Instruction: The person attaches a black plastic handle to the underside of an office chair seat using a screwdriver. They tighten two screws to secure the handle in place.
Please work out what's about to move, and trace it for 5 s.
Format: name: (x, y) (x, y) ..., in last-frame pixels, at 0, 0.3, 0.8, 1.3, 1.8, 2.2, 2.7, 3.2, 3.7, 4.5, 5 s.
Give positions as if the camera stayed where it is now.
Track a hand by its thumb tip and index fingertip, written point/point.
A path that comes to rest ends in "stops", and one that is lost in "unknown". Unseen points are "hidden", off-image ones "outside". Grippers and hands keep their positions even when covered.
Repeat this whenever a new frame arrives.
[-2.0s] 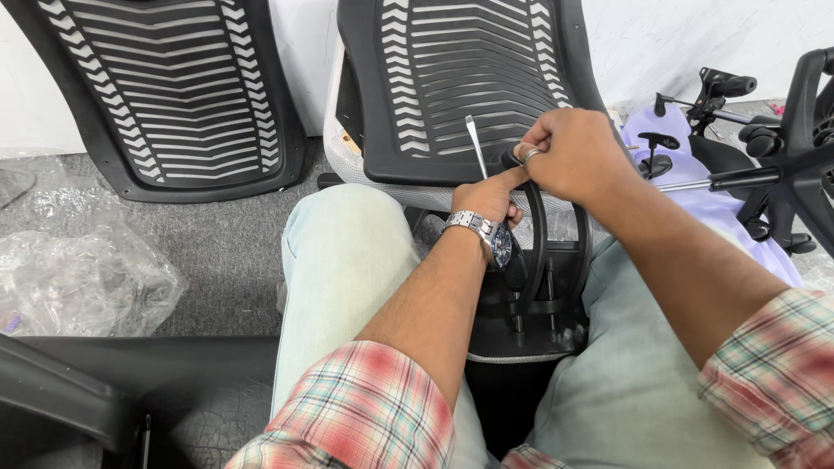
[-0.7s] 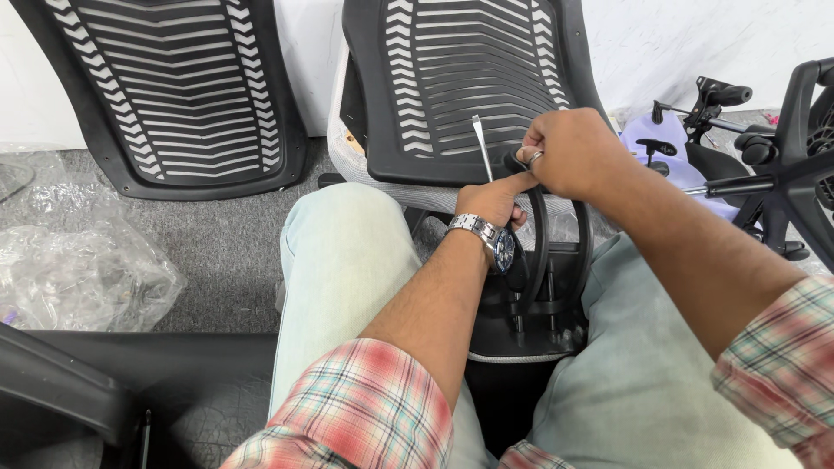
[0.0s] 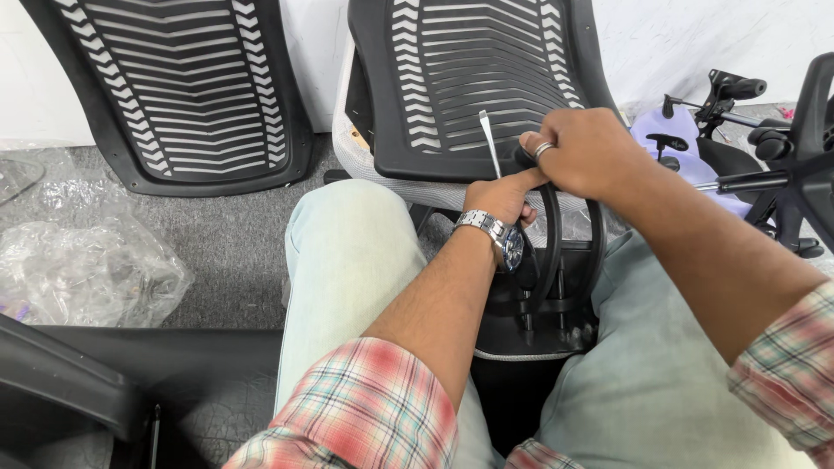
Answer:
black-handled flathead screwdriver: (504, 199) (505, 198) (503, 197) (500, 204) (500, 202) (500, 202) (502, 200) (499, 203) (493, 202) (490, 204) (483, 206)
left hand: (549, 166)/(535, 186) (548, 165)/(534, 186) (539, 165)/(526, 184) (512, 165)/(520, 176) (517, 169)/(519, 181) (517, 168)/(520, 179) (519, 166)/(523, 178) (513, 164)/(521, 174) (492, 146)/(514, 169) (489, 150)/(509, 176) (483, 155)/(505, 177)
right hand: (527, 142)/(554, 156) (533, 150)/(539, 150) (521, 146)/(545, 151) (522, 128)/(538, 150) (530, 150)/(542, 152) (525, 134)/(548, 149) (523, 140)/(546, 143) (526, 145)/(536, 140) (523, 146)/(540, 155) (525, 151)/(545, 157) (521, 153)/(536, 156)

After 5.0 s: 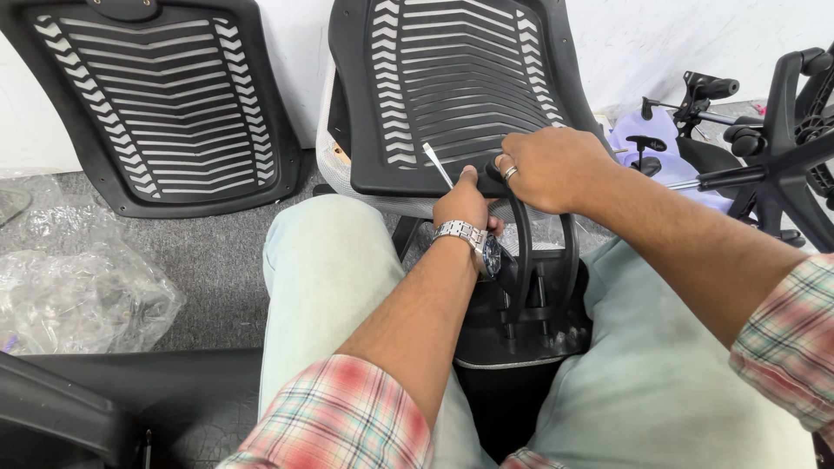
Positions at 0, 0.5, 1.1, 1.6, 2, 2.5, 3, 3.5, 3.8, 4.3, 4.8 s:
black plastic handle bracket: (545, 251) (539, 249) (529, 248) stops
left hand: (468, 165)/(491, 186) (464, 164)/(485, 186) (448, 160)/(472, 184) (450, 162)/(478, 189) (452, 161)/(481, 190) (458, 160)/(485, 190) (456, 160)/(485, 189) (457, 159)/(486, 189) (457, 159)/(487, 190) (459, 163)/(486, 190) (457, 161)/(478, 188)
right hand: (504, 162)/(520, 165) (493, 162)/(516, 172) (484, 162)/(505, 162) (483, 154)/(509, 175) (488, 159)/(508, 160) (487, 156)/(516, 172) (489, 154)/(511, 164) (491, 157)/(515, 159) (490, 159)/(513, 167) (492, 157)/(511, 173) (498, 209)/(564, 186)

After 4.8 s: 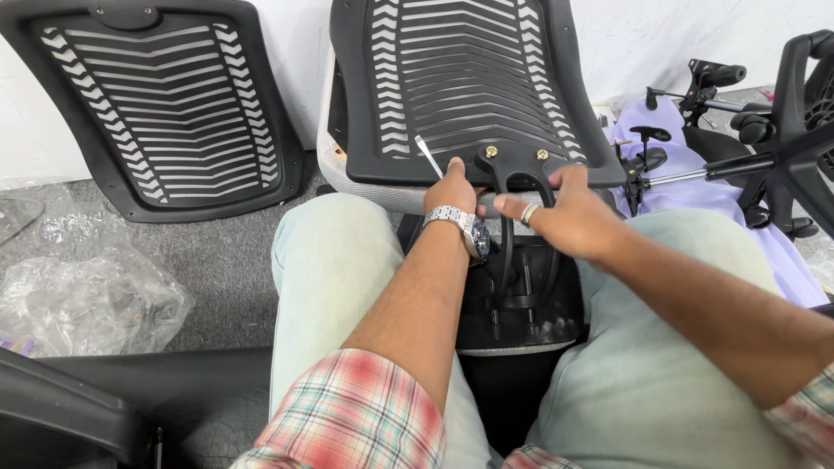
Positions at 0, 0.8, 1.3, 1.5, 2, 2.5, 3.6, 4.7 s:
black-handled flathead screwdriver: (460, 211) (435, 223) (424, 232) (427, 238) (466, 224) (581, 76) (535, 88) (524, 81)
black plastic handle bracket: (528, 237) (506, 253) (499, 261) (500, 262) (500, 266) (502, 251) stops
black slotted chair panel: (461, 74) (457, 88) (458, 96) (459, 95) (461, 100) (462, 99) (449, 98) (449, 95)
brass screw: (491, 151) (491, 151) (491, 151) (491, 151) (491, 151) (491, 151) (470, 172) (471, 174)
left hand: (454, 156)/(476, 182) (435, 176)/(455, 193) (432, 179)/(448, 195) (446, 186)/(444, 206) (444, 164)/(464, 183) (446, 156)/(438, 183) (490, 179)/(485, 187) (490, 179)/(484, 186)
right hand: (496, 202)/(561, 176) (485, 263)/(540, 209) (474, 274)/(543, 201) (488, 243)/(562, 166) (489, 244)/(486, 230) (606, 91)/(632, 62) (550, 66)/outside (554, 34)/outside

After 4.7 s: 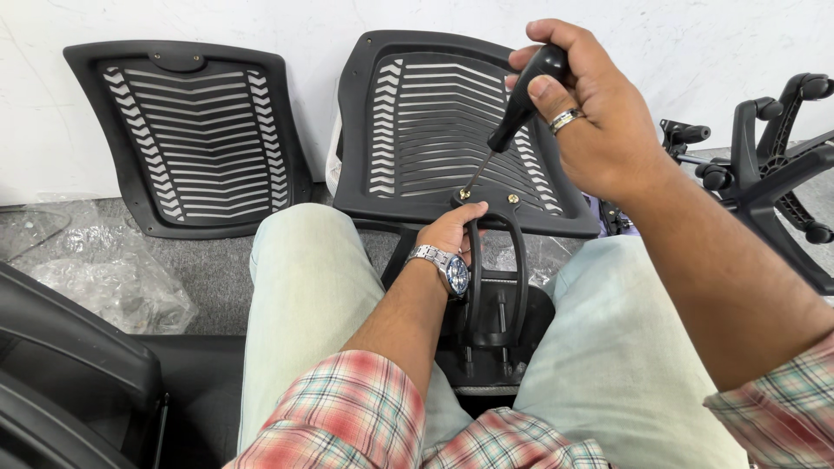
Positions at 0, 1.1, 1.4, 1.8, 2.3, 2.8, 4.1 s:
right hand: (537, 88)/(534, 39) (523, 72)/(522, 26) (512, 77)/(527, 38) (533, 77)/(533, 45) (535, 86)/(530, 43) (539, 72)/(532, 39) (529, 80)/(515, 42)

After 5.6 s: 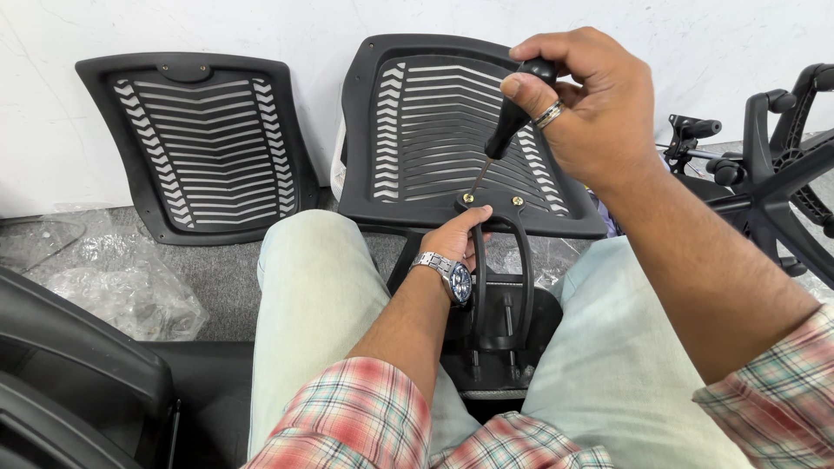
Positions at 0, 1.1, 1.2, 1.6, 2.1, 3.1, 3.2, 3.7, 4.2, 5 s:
right hand: (507, 88)/(516, 58) (502, 93)/(516, 64) (511, 81)/(511, 50) (513, 87)/(519, 48) (512, 86)/(511, 61) (537, 81)/(522, 47) (537, 93)/(524, 60) (502, 92)/(540, 73) (529, 101)/(514, 63) (504, 97)/(512, 63)

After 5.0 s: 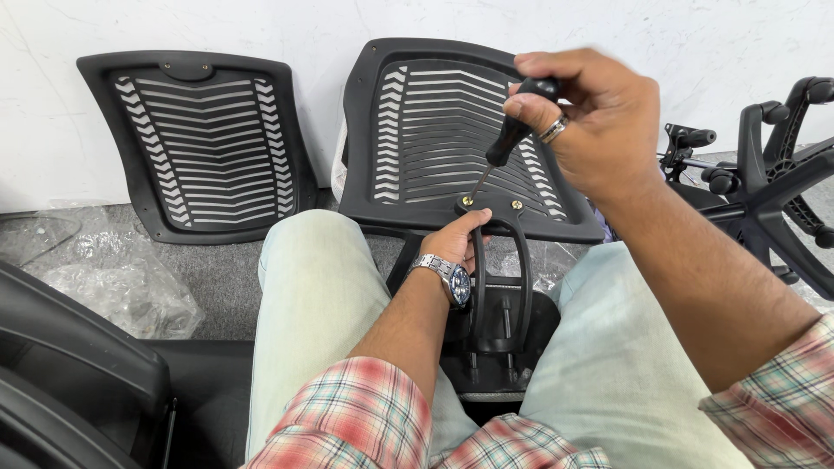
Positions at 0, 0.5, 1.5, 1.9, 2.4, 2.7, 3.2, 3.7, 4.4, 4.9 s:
right hand: (510, 101)/(519, 68) (530, 98)/(533, 60) (533, 98)/(525, 55) (508, 112)/(523, 75) (523, 91)/(522, 55) (515, 101)/(547, 81) (543, 107)/(535, 63) (519, 104)/(559, 76) (530, 96)/(521, 47) (500, 105)/(521, 72)

